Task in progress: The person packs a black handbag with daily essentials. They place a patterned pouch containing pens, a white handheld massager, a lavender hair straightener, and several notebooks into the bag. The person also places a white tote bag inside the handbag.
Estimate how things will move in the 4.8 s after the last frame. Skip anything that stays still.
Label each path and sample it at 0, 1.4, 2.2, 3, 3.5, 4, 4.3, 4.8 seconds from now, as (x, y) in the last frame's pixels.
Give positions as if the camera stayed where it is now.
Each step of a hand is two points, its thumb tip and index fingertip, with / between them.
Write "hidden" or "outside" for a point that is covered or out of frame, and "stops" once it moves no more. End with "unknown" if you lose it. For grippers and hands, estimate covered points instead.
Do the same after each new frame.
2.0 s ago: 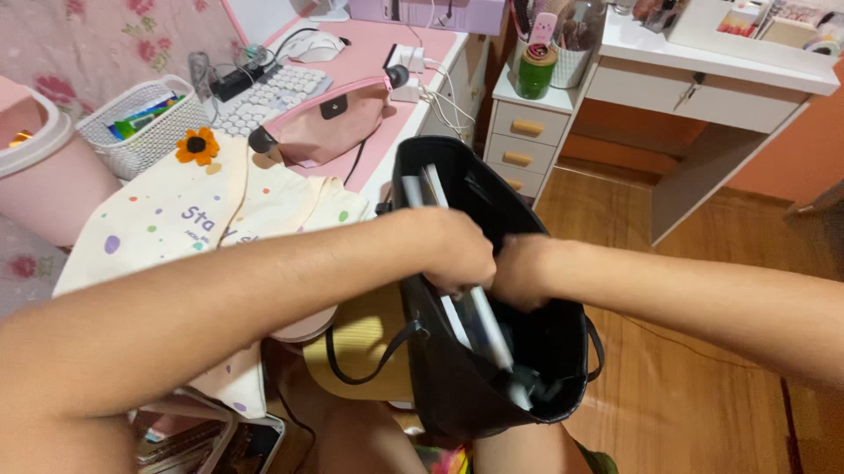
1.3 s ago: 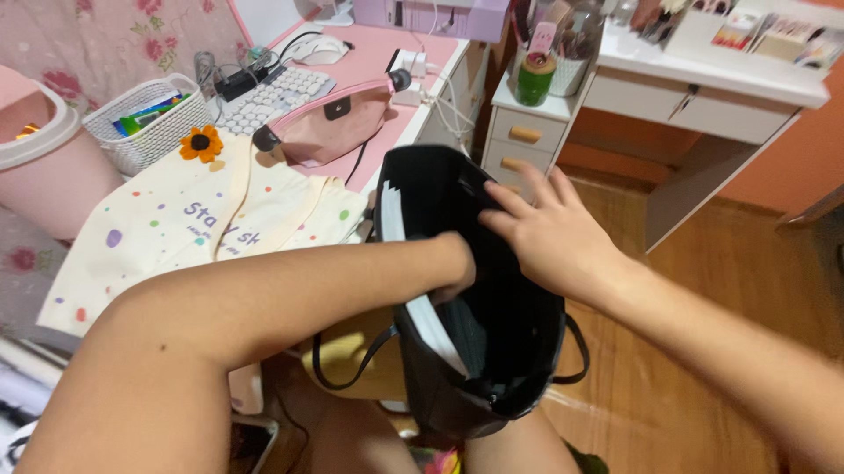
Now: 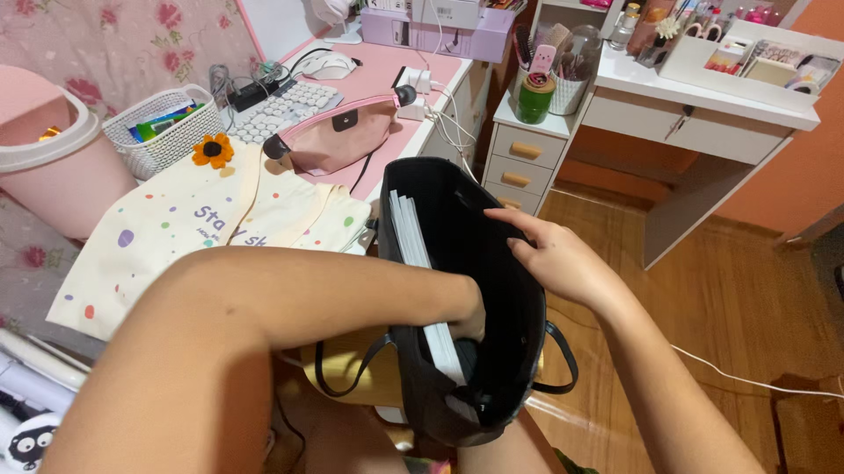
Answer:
black handbag: (462, 303) (460, 337) (445, 382) stops
left hand: (448, 332)/(476, 347) (438, 280)/(428, 284) outside outside outside outside outside outside
right hand: (510, 246)/(487, 213) (505, 258)/(490, 250) outside outside outside outside outside outside

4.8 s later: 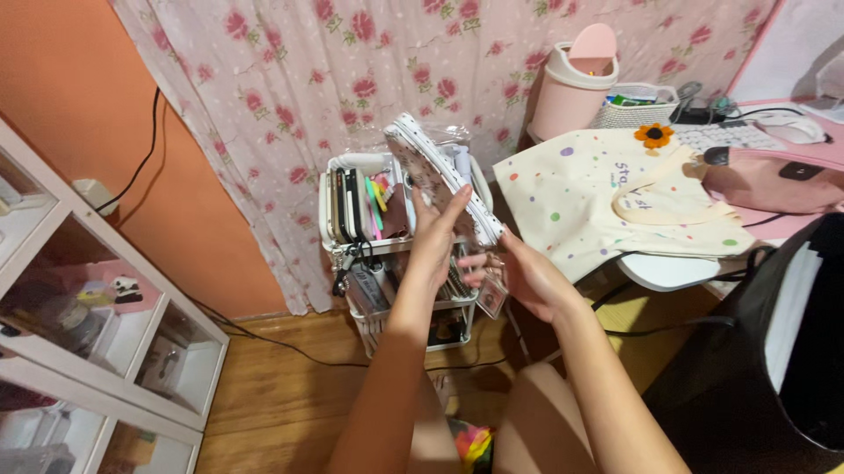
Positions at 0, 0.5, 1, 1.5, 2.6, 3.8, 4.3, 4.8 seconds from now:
white patterned pouch: (442, 178) (500, 193) (552, 198) (545, 193) (518, 195) (530, 239) (534, 243) (541, 240)
left hand: (464, 192)/(416, 189) (493, 195)/(481, 189) (540, 208)/(516, 201) (536, 217)/(520, 197) (499, 204)/(494, 201) (562, 248)/(490, 182) (539, 248)/(522, 209) (540, 232)/(542, 191)
right hand: (504, 228)/(474, 237) (546, 238)/(552, 209) (546, 253)/(579, 216) (545, 251)/(573, 212) (525, 269)/(530, 260) (562, 220)/(557, 221) (588, 201)/(589, 200) (586, 203)/(583, 200)

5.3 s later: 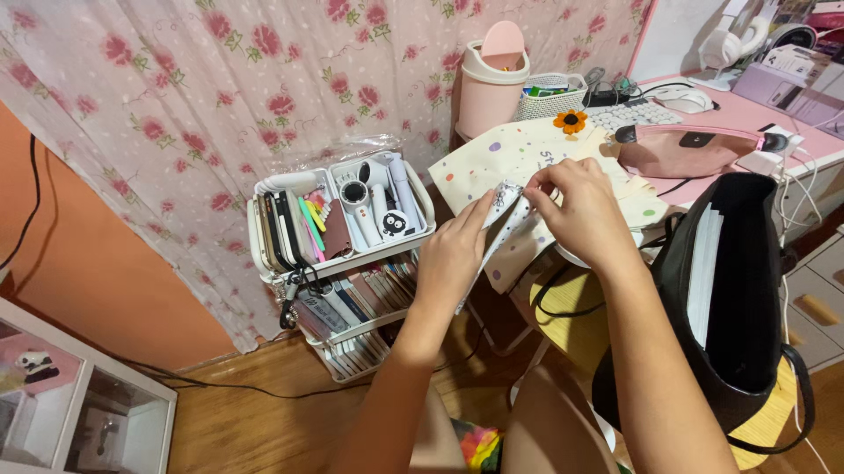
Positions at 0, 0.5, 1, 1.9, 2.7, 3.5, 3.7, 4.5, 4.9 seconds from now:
white patterned pouch: (488, 240) (477, 264) (466, 263) (424, 277) (322, 292) (274, 273) (273, 276) (326, 260) (346, 269)
yellow pen: (314, 215) (314, 215) (314, 215) (314, 215) (314, 215) (314, 206) (319, 194) (327, 242) (329, 253)
left hand: (481, 229)/(490, 192) (474, 220)/(477, 190) (436, 223)/(421, 202) (399, 241)/(410, 237) (278, 259)/(297, 248) (227, 247)/(221, 256) (227, 251)/(222, 262) (291, 238)/(276, 244) (303, 245)/(318, 234)
right hand: (528, 196)/(534, 191) (510, 207)/(509, 210) (486, 249)/(491, 212) (438, 252)/(428, 233) (336, 265)/(321, 264) (322, 216)/(324, 210) (337, 198)/(340, 194) (360, 254)/(369, 245) (357, 265)/(360, 256)

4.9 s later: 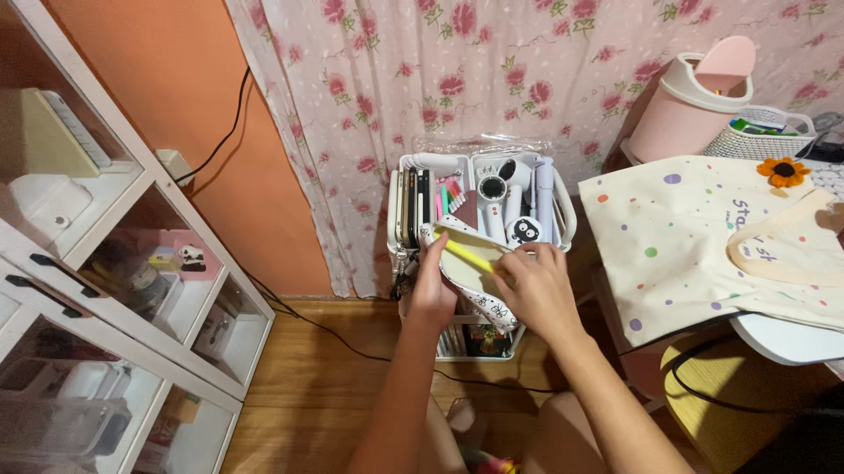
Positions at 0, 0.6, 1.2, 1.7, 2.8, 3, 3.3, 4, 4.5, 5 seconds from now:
white patterned pouch: (472, 274) (437, 273) (407, 266) (404, 267) (448, 279) (447, 278) (444, 275) (437, 275) (399, 255) (385, 253)
yellow pen: (468, 255) (419, 266) (389, 263) (389, 263) (439, 280) (444, 283) (436, 278) (430, 278) (398, 255) (389, 249)
mint green pen: (444, 199) (444, 199) (444, 199) (436, 194) (458, 262) (451, 274) (439, 274) (436, 283) (402, 263) (390, 254)
left hand: (440, 236)/(454, 228) (402, 235)/(419, 235) (373, 235)/(370, 236) (370, 238)/(368, 241) (416, 240)/(435, 241) (418, 241)/(437, 244) (420, 244)/(438, 244) (399, 241)/(416, 237) (365, 240)/(361, 233) (357, 244)/(341, 235)
right hand: (493, 277)/(500, 269) (479, 241)/(472, 240) (436, 216)/(450, 207) (445, 212)/(456, 206) (499, 300)/(495, 283) (489, 311)/(477, 292) (461, 315)/(448, 294) (509, 247)/(496, 248) (448, 227)/(456, 224) (443, 211)/(451, 201)

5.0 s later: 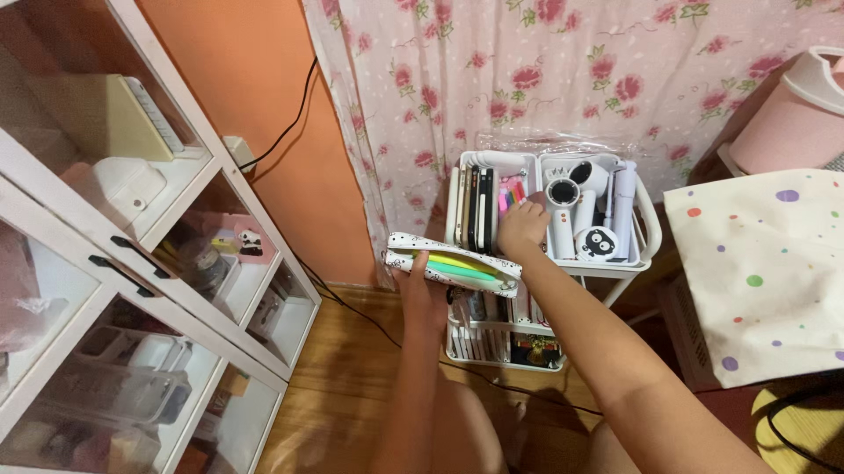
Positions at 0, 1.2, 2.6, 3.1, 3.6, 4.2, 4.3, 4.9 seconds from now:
white patterned pouch: (452, 266) (492, 283) (484, 258) (436, 242) (455, 232) (455, 236) (457, 238) (471, 259)
yellow pen: (456, 262) (492, 280) (479, 255) (432, 235) hidden hidden hidden (466, 255)
mint green pen: (462, 271) (496, 292) (477, 267) (424, 247) hidden hidden hidden hidden
pink pen: (502, 203) (578, 234) (488, 266) (440, 250) (449, 229) (448, 232) (450, 234) (466, 262)
lavender pen: hidden (505, 218) (505, 218) (505, 218) (505, 218) (504, 216) (505, 215) (543, 180)
left hand: (425, 255)/(407, 242) (455, 262)/(454, 252) (443, 234)/(455, 231) (403, 211)/(414, 211) (432, 183)/(429, 189) (437, 189)/(444, 194) (434, 197)/(427, 205) (449, 213)/(462, 214)
right hand: (511, 221)/(520, 210) (618, 263)/(606, 253) (586, 255)/(585, 248) (523, 201)/(515, 199) (504, 192)/(500, 189) (504, 199)/(499, 194) (506, 201)/(502, 195) (567, 161)/(560, 152)

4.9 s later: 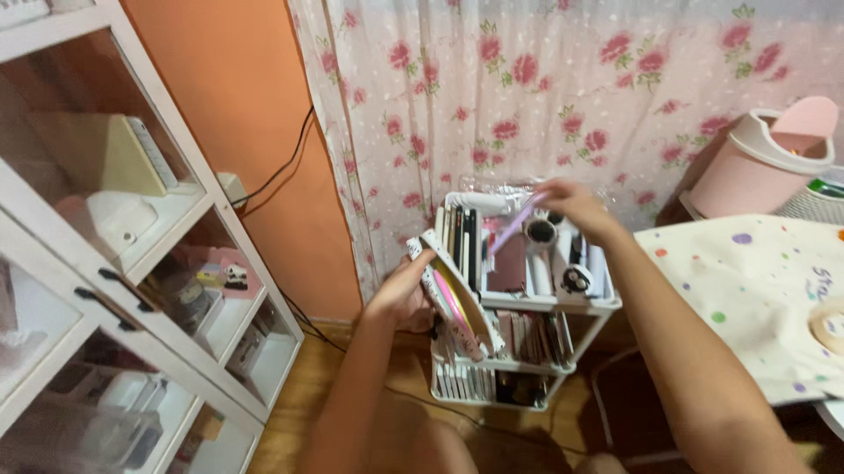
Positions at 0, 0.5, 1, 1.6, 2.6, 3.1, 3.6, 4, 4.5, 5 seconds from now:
white patterned pouch: (454, 296) (525, 334) (545, 345) (523, 318) (526, 322) (539, 341) (525, 339) (487, 327) (449, 311) (435, 305)
yellow pen: (448, 292) (491, 316) (536, 341) hidden hidden hidden hidden hidden hidden hidden
mint green pen: hidden hidden hidden hidden hidden hidden (504, 338) (468, 326) hidden hidden
pink pen: (448, 299) (518, 339) (536, 350) hidden hidden hidden (517, 342) (480, 333) (443, 319) (427, 312)
lavender pen: (516, 222) (653, 323) (731, 444) (645, 415) (597, 377) (553, 356) (538, 359) (496, 339) (448, 311) (427, 302)
left hand: (432, 253)/(445, 253) (506, 282)/(506, 283) (512, 298)/(497, 298) (499, 293)/(481, 291) (508, 297)/(511, 294) (494, 299)/(508, 300) (494, 304)/(506, 305) (458, 291)/(476, 284) (426, 273)/(449, 277) (413, 267)/(421, 266)
right hand: (541, 206)/(535, 198) (639, 255)/(637, 255) (627, 299)/(618, 264) (565, 338)/(571, 314) (575, 348)/(579, 336) (599, 344)/(591, 328) (563, 332)/(564, 316) (515, 327)/(510, 296) (500, 256)/(495, 264) (484, 244)/(491, 253)

